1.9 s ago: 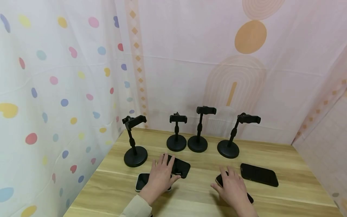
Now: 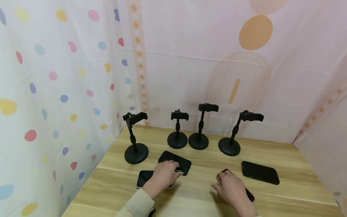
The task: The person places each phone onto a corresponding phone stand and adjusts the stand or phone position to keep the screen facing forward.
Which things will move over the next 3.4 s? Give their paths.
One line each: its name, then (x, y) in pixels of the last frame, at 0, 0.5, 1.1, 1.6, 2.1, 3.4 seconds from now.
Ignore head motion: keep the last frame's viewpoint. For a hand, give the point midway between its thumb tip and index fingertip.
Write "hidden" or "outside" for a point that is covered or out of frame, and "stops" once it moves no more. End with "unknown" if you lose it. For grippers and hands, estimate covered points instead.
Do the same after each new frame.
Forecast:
left hand: (173, 169) (177, 163) (184, 152) (190, 140) (192, 126) (200, 111)
right hand: (207, 182) (208, 182) (209, 183) (211, 183) (212, 184) (213, 186)

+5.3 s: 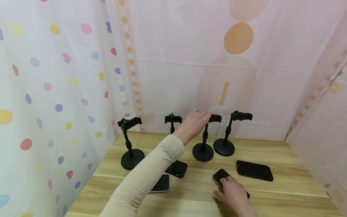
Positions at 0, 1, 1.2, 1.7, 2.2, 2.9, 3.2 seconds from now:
right hand: (208, 186) (213, 186) (215, 185) (221, 184) (223, 189) (224, 192) (224, 193)

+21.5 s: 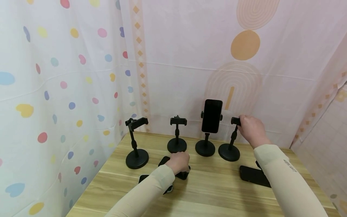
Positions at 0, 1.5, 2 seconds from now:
right hand: (231, 124) (237, 123) (243, 123)

